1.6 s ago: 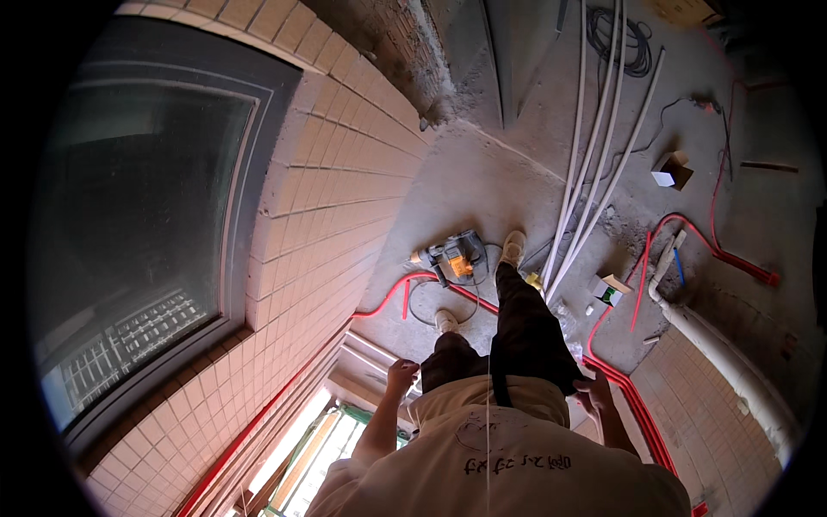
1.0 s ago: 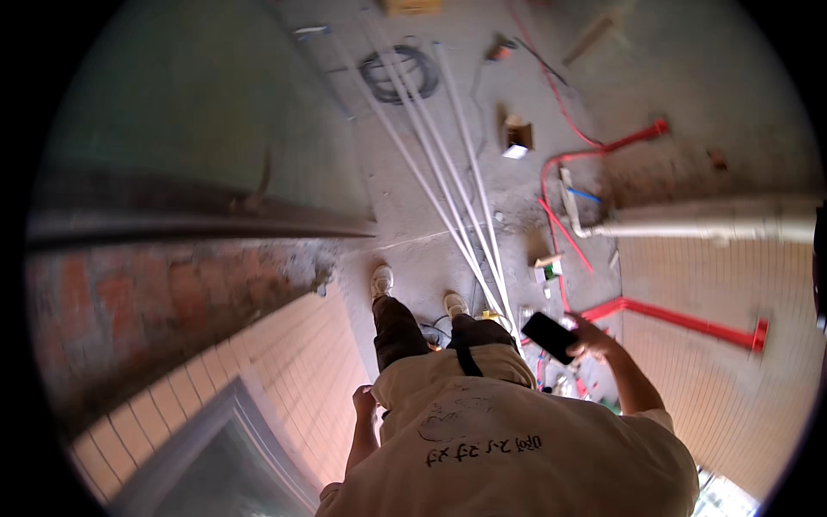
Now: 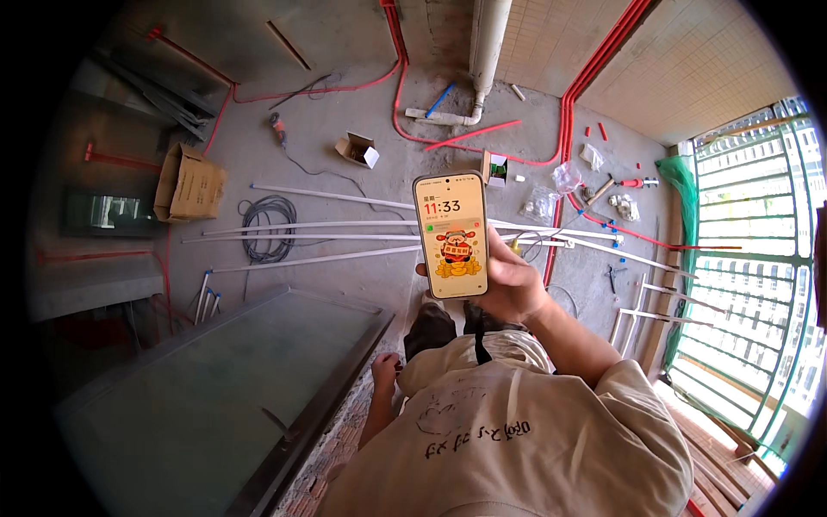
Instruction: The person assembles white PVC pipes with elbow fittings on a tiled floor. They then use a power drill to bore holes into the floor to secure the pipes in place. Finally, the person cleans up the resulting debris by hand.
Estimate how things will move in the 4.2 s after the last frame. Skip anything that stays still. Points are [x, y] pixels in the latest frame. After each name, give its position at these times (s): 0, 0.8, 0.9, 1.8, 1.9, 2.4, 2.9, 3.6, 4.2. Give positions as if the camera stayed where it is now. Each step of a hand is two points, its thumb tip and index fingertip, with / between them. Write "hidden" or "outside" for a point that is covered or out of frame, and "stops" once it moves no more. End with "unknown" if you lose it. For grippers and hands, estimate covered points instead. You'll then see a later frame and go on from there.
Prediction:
smartphone: [452, 235] [529, 307] [536, 343] [503, 370] [495, 375] hidden hidden hidden hidden
grey and orange hammer drill: [512, 325] [512, 325] [512, 325] [512, 325] [512, 325] [512, 325] [512, 325] [553, 308] [602, 269]
left hand: [396, 357]/[397, 358] [361, 324]/[360, 324] [361, 317]/[361, 318] [419, 230]/[415, 230] [433, 210]/[429, 210] [508, 226]/[505, 224] [524, 324]/[531, 327] [554, 299]/[555, 299] [592, 270]/[595, 265]
right hand: [500, 263]/[448, 221] [537, 316]/[532, 292] [536, 347]/[543, 335] [506, 360]/[502, 348] [504, 361]/[502, 358] [468, 405]/[465, 403] [459, 392]/[455, 389] [463, 384]/[459, 381] [627, 287]/[634, 285]

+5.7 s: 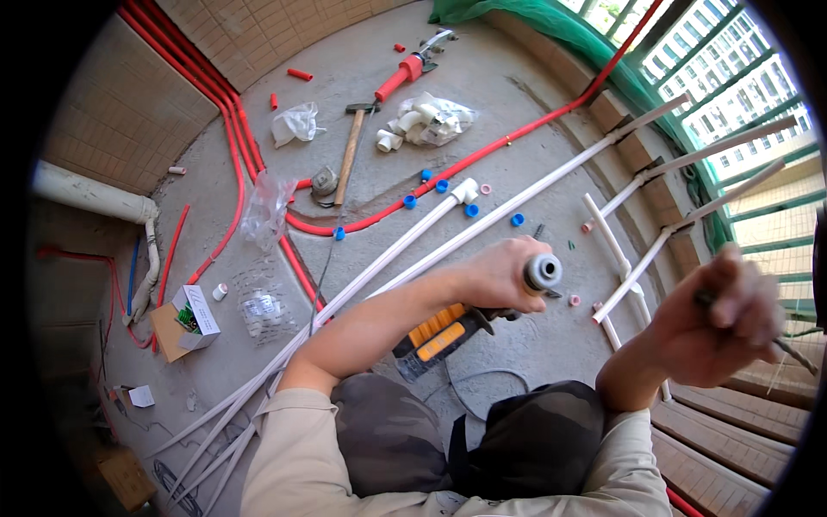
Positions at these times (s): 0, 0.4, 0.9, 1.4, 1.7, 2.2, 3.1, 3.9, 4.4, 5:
grey and orange hammer drill: [468, 318] [469, 346] [478, 340] [476, 316] [470, 325] [465, 334] [469, 344] [470, 343] [466, 337] [456, 327]
thin dark drill bit: [773, 339] [513, 190] [487, 156] stops
spiral masonry drill bit: hidden hidden hidden hidden hidden hidden [528, 323] [556, 313] [520, 290] [527, 263]
left hand: [536, 304]/[547, 272] [533, 350]/[547, 316] [543, 338]/[554, 317] [272, 357]/[272, 359] [179, 333]/[171, 322] [183, 310]/[174, 302] [505, 322]/[527, 278] [549, 320]/[570, 306] [526, 333]/[561, 265] [538, 280]/[534, 270]
right hand: [759, 329]/[737, 322] [503, 189]/[500, 193] [522, 348]/[537, 258] [534, 287]/[543, 261] [529, 307]/[536, 272] [506, 314]/[520, 278] [476, 310]/[497, 283] [471, 318]/[496, 283] [469, 312]/[492, 269] [464, 293]/[485, 258]

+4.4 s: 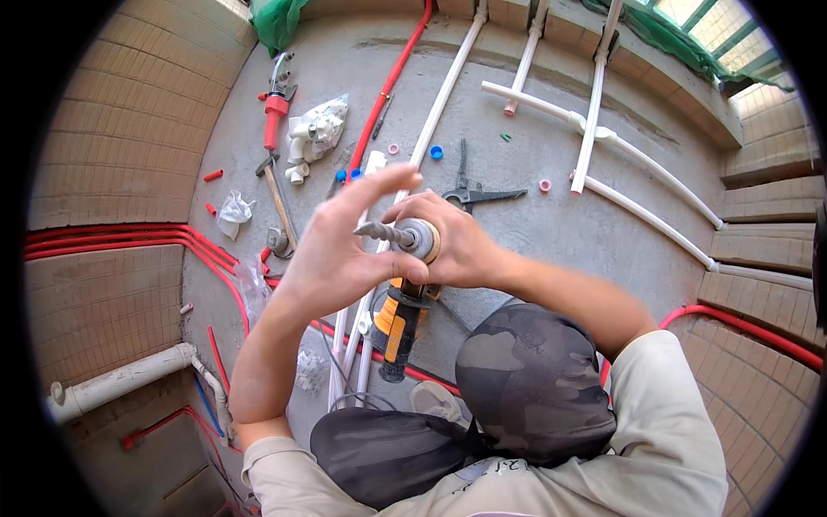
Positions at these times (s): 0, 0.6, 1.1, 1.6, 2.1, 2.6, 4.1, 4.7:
spiral masonry drill bit: [384, 233] [366, 206] [374, 207] [351, 188] [369, 215] [388, 207] [390, 240] [374, 269]
left hand: [427, 267]/[415, 178] [390, 212]/[384, 205] [390, 220]/[392, 215] [376, 198]/[376, 193] [382, 220]/[382, 212] [426, 308]/[433, 187] [353, 149]/[361, 220] [226, 163]/[291, 241]
right hand: [398, 272]/[394, 220] [392, 255]/[392, 212] [400, 258]/[401, 222] [373, 246]/[391, 209] [387, 255]/[397, 216] [388, 252]/[400, 209] [389, 255]/[400, 218] [383, 245]/[398, 212]

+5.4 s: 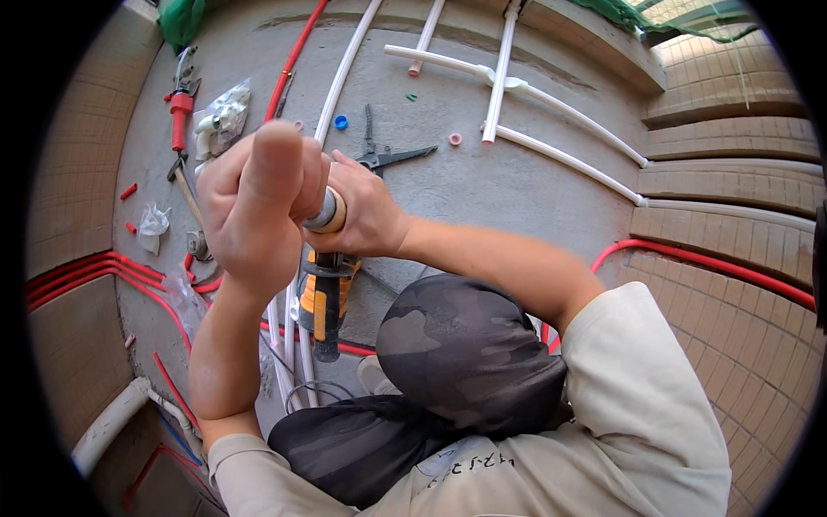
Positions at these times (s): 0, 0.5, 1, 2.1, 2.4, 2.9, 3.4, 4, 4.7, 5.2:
grey and orange hammer drill: [328, 271] [322, 262] [329, 256] [532, 120] [583, 143] [619, 181] [614, 153] [588, 160] [548, 150] [524, 162]
spiral masonry drill bit: hidden hidden [282, 167] hidden [463, 3] [544, 103] [548, 96] [553, 86] hidden hidden
left hand: [246, 142]/[276, 204] [257, 130]/[285, 177] [351, 300]/[325, 252] [428, 113]/[420, 82] [510, 135]/[496, 122] [562, 203]/[552, 201] [570, 142]/[553, 134] [555, 131]/[534, 150] [513, 117]/[508, 147] [502, 145]/[520, 162]
right hand: [304, 235]/[312, 192] [292, 217]/[306, 176] [292, 233]/[303, 174] [593, 206]/[568, 196] [647, 222]/[632, 194] [672, 192]/[665, 185] [644, 154]/[640, 159] [610, 171]/[612, 185] [531, 163]/[543, 159] [493, 219]/[523, 199]

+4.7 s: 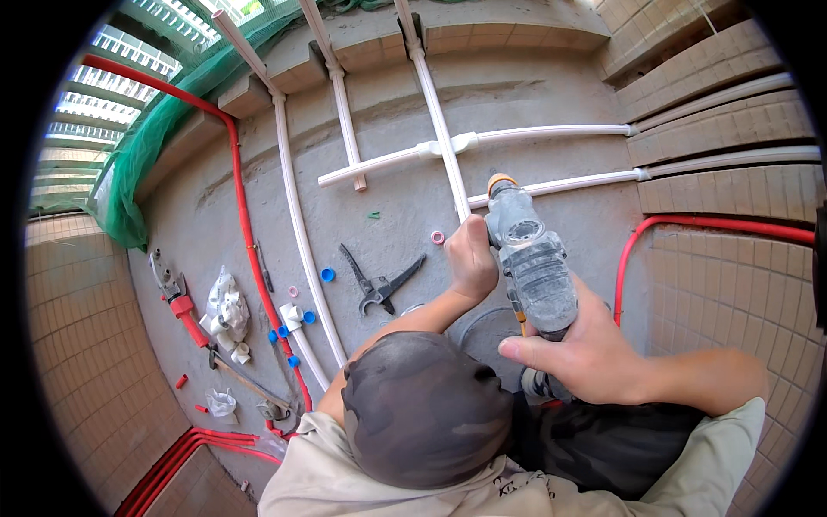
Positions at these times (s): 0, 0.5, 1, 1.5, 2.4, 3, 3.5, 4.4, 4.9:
grey and orange hammer drill: [527, 256] [509, 268] [594, 219] [584, 195] [602, 198] [606, 178] [602, 201] [595, 135] [597, 176]
spiral masonry drill bit: hidden hidden [503, 150] [483, 147] [487, 161] [520, 117] [524, 106] [531, 85] hidden
left hand: [477, 216]/[488, 238] [481, 236]/[506, 246] [467, 390]/[507, 381] [412, 329]/[438, 335] [438, 255]/[479, 244] [315, 122]/[305, 124] [312, 123]/[302, 126] [312, 117]/[305, 116] [351, 434]/[342, 435]
right hand: [511, 347]/[526, 296] [498, 387]/[521, 332] [636, 269]/[631, 252] [655, 226]/[639, 208] [677, 217]/[663, 201] [661, 212]/[661, 207] [644, 235]/[655, 231] [630, 164]/[628, 166] [615, 194]/[610, 190]

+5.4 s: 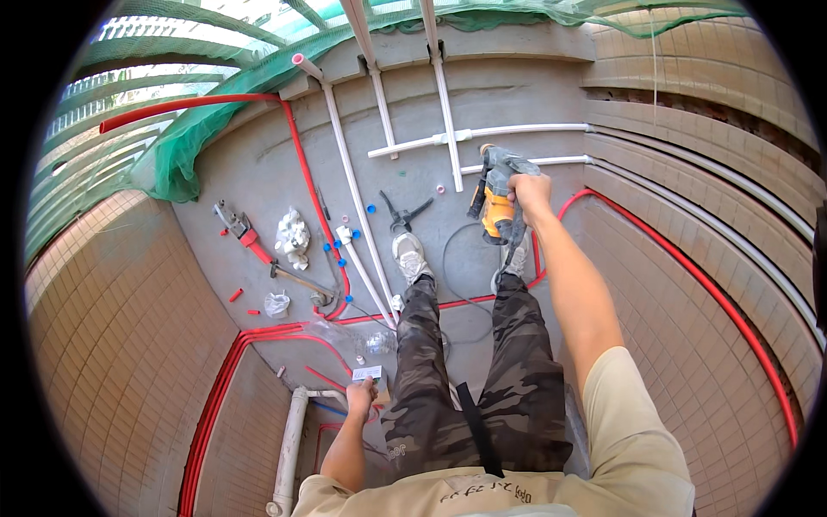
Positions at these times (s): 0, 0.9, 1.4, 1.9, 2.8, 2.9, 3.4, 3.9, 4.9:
grey and orange hammer drill: [501, 190] [523, 230] [515, 203] [507, 185] [517, 198] [516, 194] [505, 176] [505, 178] [527, 210]
spiral masonry drill bit: hidden [471, 166] [467, 147] hidden hidden hidden hidden hidden [474, 151]
left hand: [370, 376]/[375, 390] [477, 190]/[482, 197] [468, 165]/[486, 174] [460, 155]/[478, 165] [473, 161]/[490, 174] [472, 157]/[488, 171] [463, 146]/[478, 156] [464, 146]/[478, 156] [484, 166]/[488, 190]
right hand: [512, 182]/[514, 183] [544, 268]/[543, 256] [533, 229]/[534, 222] [520, 200]/[524, 196] [533, 218]/[534, 213] [531, 214]/[532, 210] [511, 181]/[517, 180] [516, 187]/[520, 183] [550, 226]/[549, 217]

